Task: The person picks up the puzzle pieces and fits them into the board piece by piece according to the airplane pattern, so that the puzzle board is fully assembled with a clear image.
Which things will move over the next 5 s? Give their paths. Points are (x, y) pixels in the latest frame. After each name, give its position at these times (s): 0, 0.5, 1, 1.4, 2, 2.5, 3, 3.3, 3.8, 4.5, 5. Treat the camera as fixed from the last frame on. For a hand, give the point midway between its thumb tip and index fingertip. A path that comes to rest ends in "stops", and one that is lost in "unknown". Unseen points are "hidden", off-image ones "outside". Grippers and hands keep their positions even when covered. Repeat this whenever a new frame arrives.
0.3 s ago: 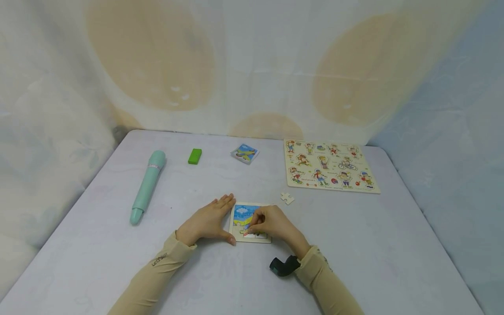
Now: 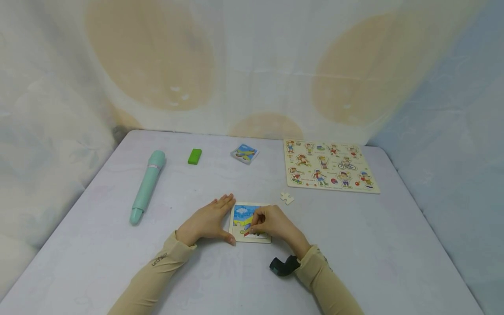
puzzle piece with red airplane nose: hidden (296, 238) (296, 238) (295, 237) (295, 234) (290, 228) (275, 224) (262, 221) (249, 226) (243, 229) (242, 230)
right hand: (252, 230) (269, 223) (289, 227) (295, 230) (294, 232) (293, 222) (276, 215) (263, 214) (249, 218) (240, 222) (239, 224)

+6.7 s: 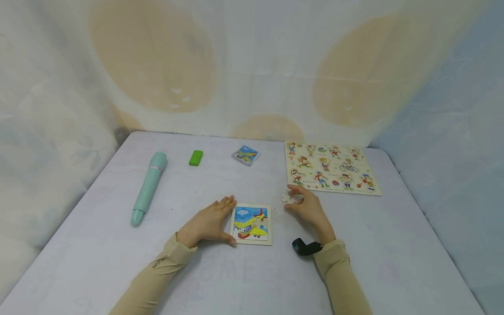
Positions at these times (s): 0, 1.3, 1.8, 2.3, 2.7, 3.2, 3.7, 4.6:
blue and yellow puzzle piece with cream back: hidden (287, 195) (285, 193) (286, 195) (286, 190) (284, 193) (265, 215) hidden

